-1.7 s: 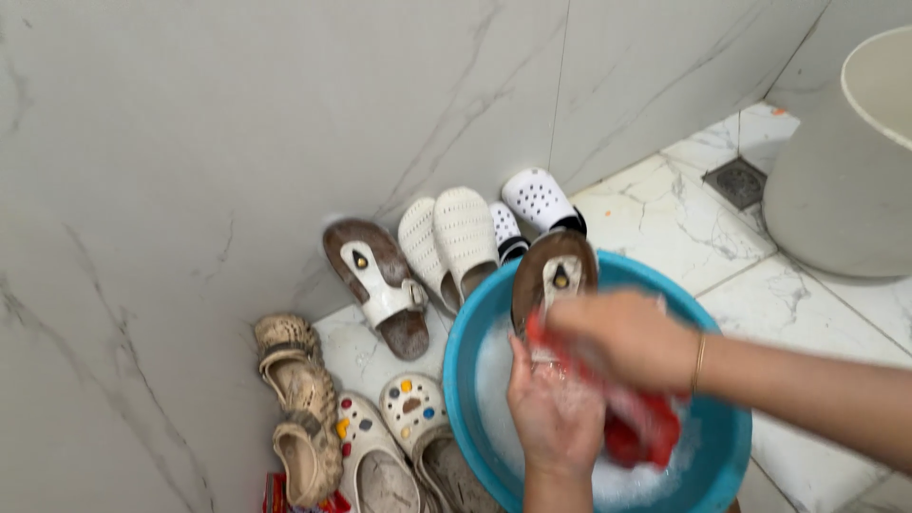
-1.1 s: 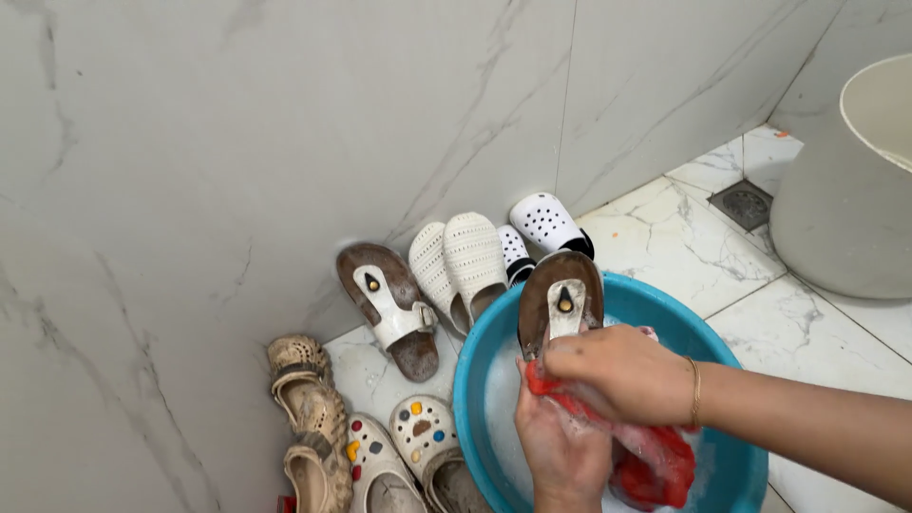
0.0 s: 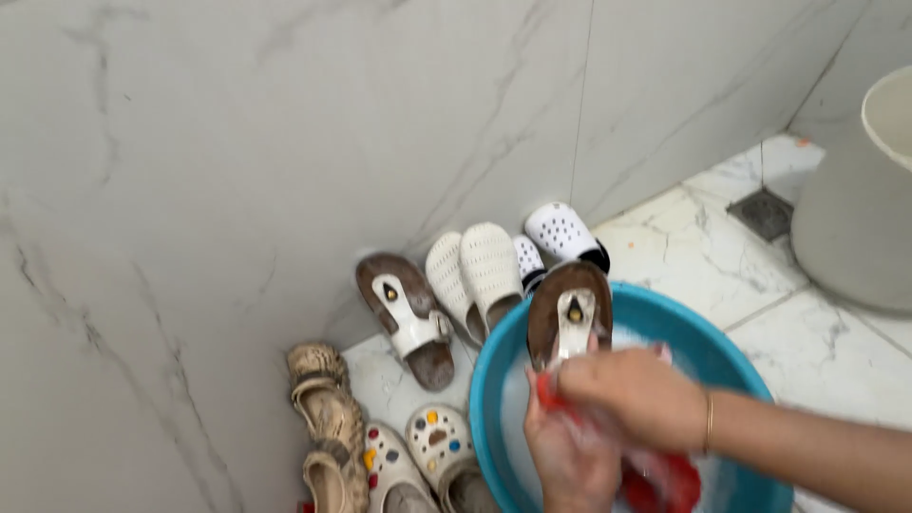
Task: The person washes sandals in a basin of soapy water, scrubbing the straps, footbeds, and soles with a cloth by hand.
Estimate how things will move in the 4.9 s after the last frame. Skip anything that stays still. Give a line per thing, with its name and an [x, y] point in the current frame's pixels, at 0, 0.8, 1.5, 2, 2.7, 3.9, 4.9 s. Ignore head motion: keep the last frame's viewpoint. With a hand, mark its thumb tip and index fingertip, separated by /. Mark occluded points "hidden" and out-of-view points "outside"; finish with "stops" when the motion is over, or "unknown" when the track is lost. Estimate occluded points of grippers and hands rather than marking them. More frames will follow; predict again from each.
brown thong sandal with white strap: [576, 356] [591, 369] [580, 363] [573, 362] [582, 373] [566, 377] [598, 396]
red soapy cloth: [641, 463] [662, 411] [645, 408] [657, 447] [647, 436] [700, 432] [688, 440]
left hand: [534, 366]/[567, 336] [549, 370]/[587, 330] [534, 354]/[569, 320] [537, 368]/[570, 337] [551, 372]/[580, 339] [507, 375]/[545, 344] [610, 443]/[533, 403]
right hand: [586, 405]/[562, 393] [592, 327]/[580, 306] [612, 356]/[583, 333] [567, 386]/[554, 370] [599, 365]/[579, 361] [627, 413]/[582, 365] [611, 381]/[600, 383]

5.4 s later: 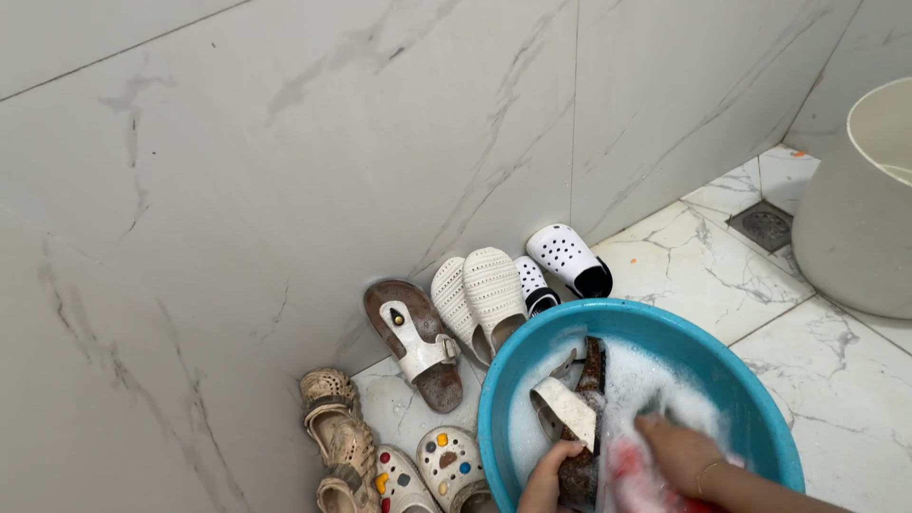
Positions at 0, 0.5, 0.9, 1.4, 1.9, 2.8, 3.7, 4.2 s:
brown thong sandal with white strap: [577, 418] [584, 395] [572, 373] [573, 374] [559, 352] [571, 337] [560, 340] [564, 345]
red soapy cloth: [638, 477] [649, 449] [622, 467] [629, 428] [632, 435] [636, 409] [618, 402] [617, 361]
left hand: [578, 445]/[592, 448] [581, 440]/[584, 407] [570, 432]/[566, 388] [572, 426]/[562, 392] [577, 409]/[554, 365] [600, 419]/[545, 363] [555, 414]/[536, 366] [552, 423]/[544, 368]
right hand: [668, 448]/[656, 426] [596, 380]/[592, 359] [585, 400]/[580, 393] [583, 353]/[585, 338] [576, 367]/[564, 355] [587, 333]/[579, 320] [587, 356]/[573, 349] [598, 266]/[593, 257]

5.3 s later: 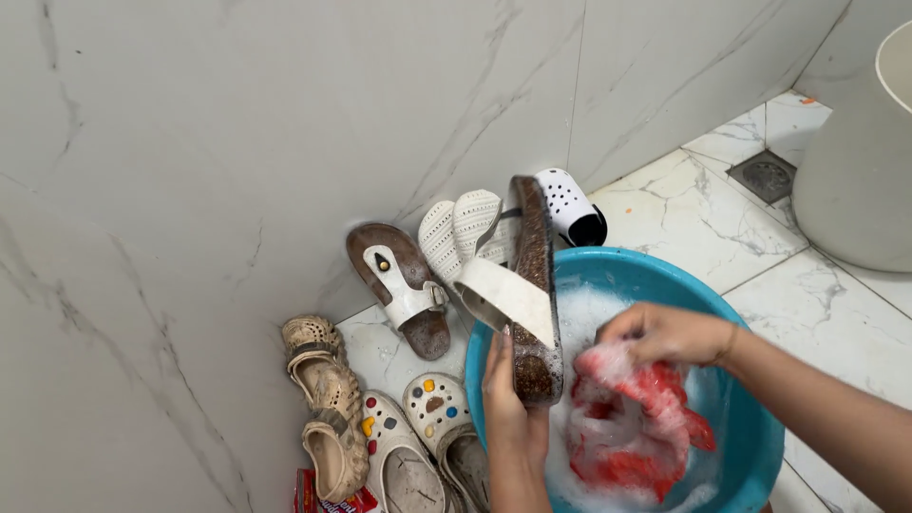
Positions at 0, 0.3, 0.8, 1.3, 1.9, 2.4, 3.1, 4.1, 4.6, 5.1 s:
brown thong sandal with white strap: [530, 292] [541, 301] [568, 314] [572, 301] [574, 326] [532, 346] [530, 349] [525, 338] [522, 348] [542, 342]
red soapy cloth: [634, 416] [618, 431] [623, 365] [641, 324] [660, 381] [676, 395] [638, 437] [634, 434] [622, 412] [648, 358]
left hand: [500, 338]/[516, 315] [521, 340]/[553, 323] [549, 338]/[558, 317] [587, 348]/[543, 324] [512, 349]/[574, 346] [492, 341]/[531, 330] [491, 339]/[528, 317] [493, 330]/[532, 316] [482, 351]/[505, 319] [534, 345]/[537, 311]
right hand: [625, 361]/[603, 363] [559, 386]/[555, 375] [588, 305]/[586, 294] [603, 257]/[598, 248] [617, 287]/[581, 275] [630, 337]/[624, 309] [575, 369]/[565, 347] [566, 357]/[557, 329] [568, 346]/[563, 326] [586, 349]/[562, 327]

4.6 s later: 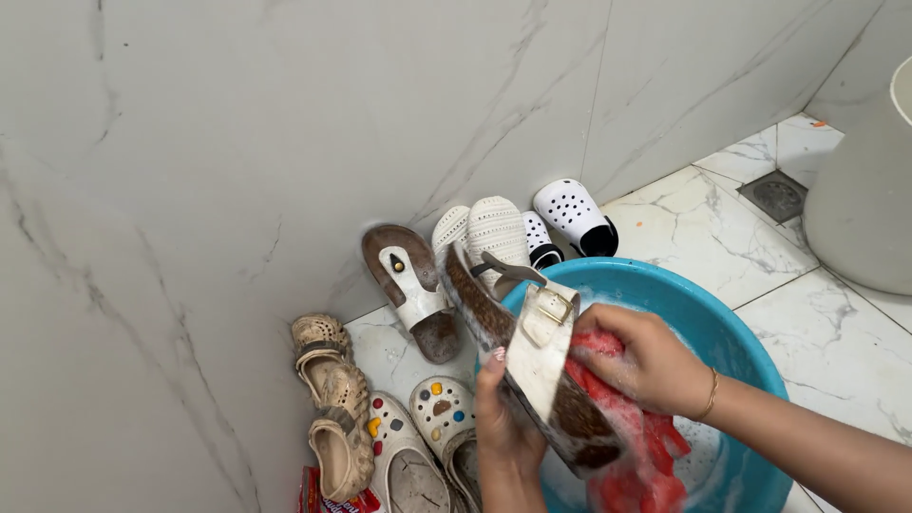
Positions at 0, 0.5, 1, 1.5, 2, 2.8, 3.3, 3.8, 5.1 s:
brown thong sandal with white strap: [534, 356] [554, 352] [540, 348] [547, 360] [544, 363] [549, 369] [548, 372] [528, 359] [523, 345]
red soapy cloth: [634, 425] [660, 371] [673, 401] [661, 442] [648, 452] [645, 461] [663, 452] [625, 454] [669, 441]
left hand: [495, 358]/[517, 327] [547, 354]/[549, 321] [540, 353]/[527, 314] [511, 345]/[527, 325] [504, 354]/[514, 340] [502, 349]/[541, 327] [504, 351]/[532, 330] [491, 362]/[503, 338] [541, 360]/[535, 337]
right hand: [580, 356]/[575, 336] [597, 360]/[573, 337] [608, 348]/[594, 333] [564, 357]/[553, 340] [553, 380]/[554, 374] [569, 422]/[556, 407] [548, 358]/[542, 344] [548, 379]/[530, 362] [606, 398]/[599, 380]

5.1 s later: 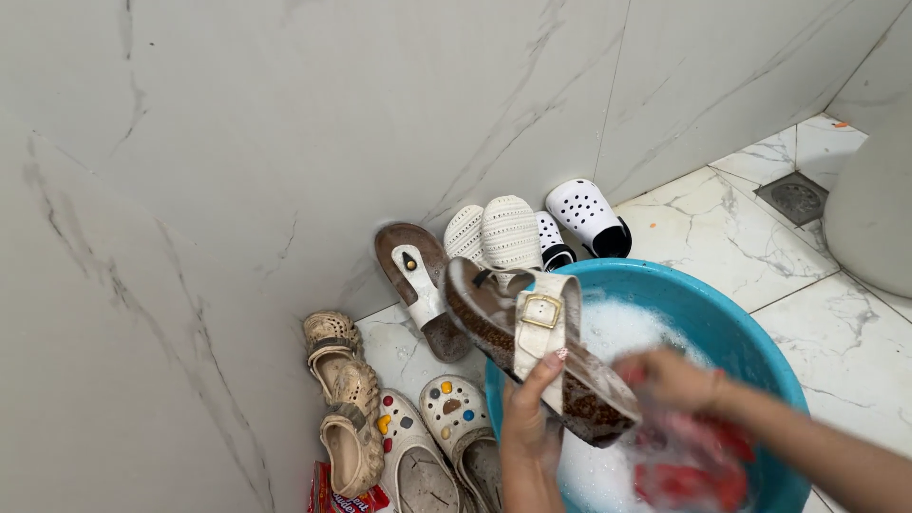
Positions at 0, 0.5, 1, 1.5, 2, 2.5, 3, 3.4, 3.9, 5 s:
brown thong sandal with white strap: [537, 346] [568, 352] [567, 332] [568, 333] [557, 338] [569, 327] [572, 324] [582, 335] stops
red soapy cloth: [684, 449] [645, 399] [659, 360] [661, 420] [661, 439] [729, 411] [672, 406] [701, 412] [693, 411] [665, 402]
left hand: [556, 361]/[550, 339] [605, 390]/[590, 340] [595, 399]/[583, 345] [569, 354]/[584, 330] [549, 364]/[580, 343] [608, 383]/[578, 332] [611, 383]/[587, 323] [621, 384]/[603, 335] [620, 387]/[607, 338] [606, 381]/[598, 338]
right hand: [620, 403]/[613, 385] [597, 346]/[581, 318] [622, 304]/[608, 283] [599, 339]/[602, 319] [595, 353]/[597, 329] [634, 336]/[600, 322] [618, 356]/[600, 352] [621, 341]/[598, 338] [611, 336]/[597, 333] [595, 340]/[585, 325]

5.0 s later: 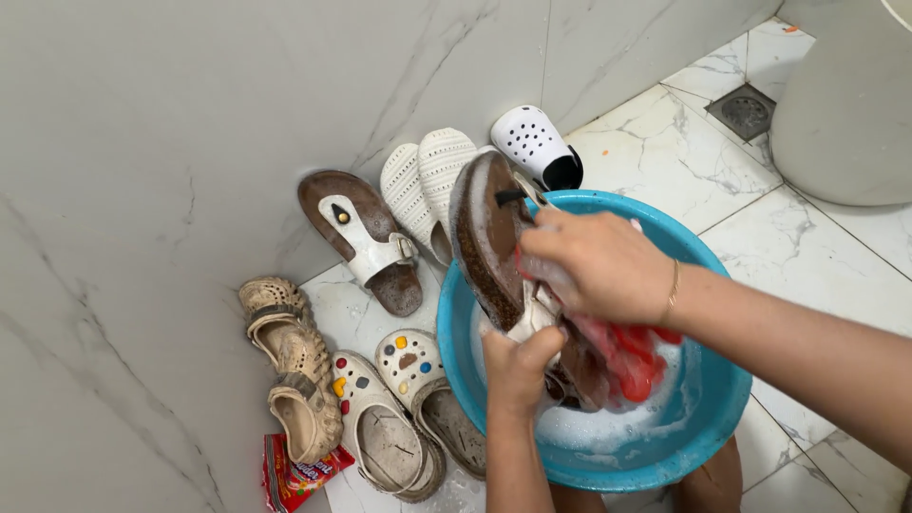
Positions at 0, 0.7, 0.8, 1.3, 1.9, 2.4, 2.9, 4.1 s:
brown thong sandal with white strap: [523, 281] [528, 294] [515, 289] [501, 285] [475, 287] [489, 288] [507, 283] [504, 277]
red soapy cloth: [616, 342] [627, 328] [643, 318] [633, 414] [667, 347] [594, 377] [596, 405] [597, 406]
left hand: [556, 327]/[547, 283] [559, 345]/[556, 307] [542, 343]/[530, 298] [467, 304]/[509, 284] [467, 309]/[488, 288] [479, 318]/[514, 296] [490, 317]/[531, 309] [480, 303]/[523, 292]
right hand: [543, 286]/[532, 270] [586, 263]/[559, 254] [600, 246]/[580, 246] [607, 369]/[591, 343] [575, 306]/[563, 306] [534, 313]/[535, 287] [532, 333]/[536, 316] [532, 328]/[533, 304]

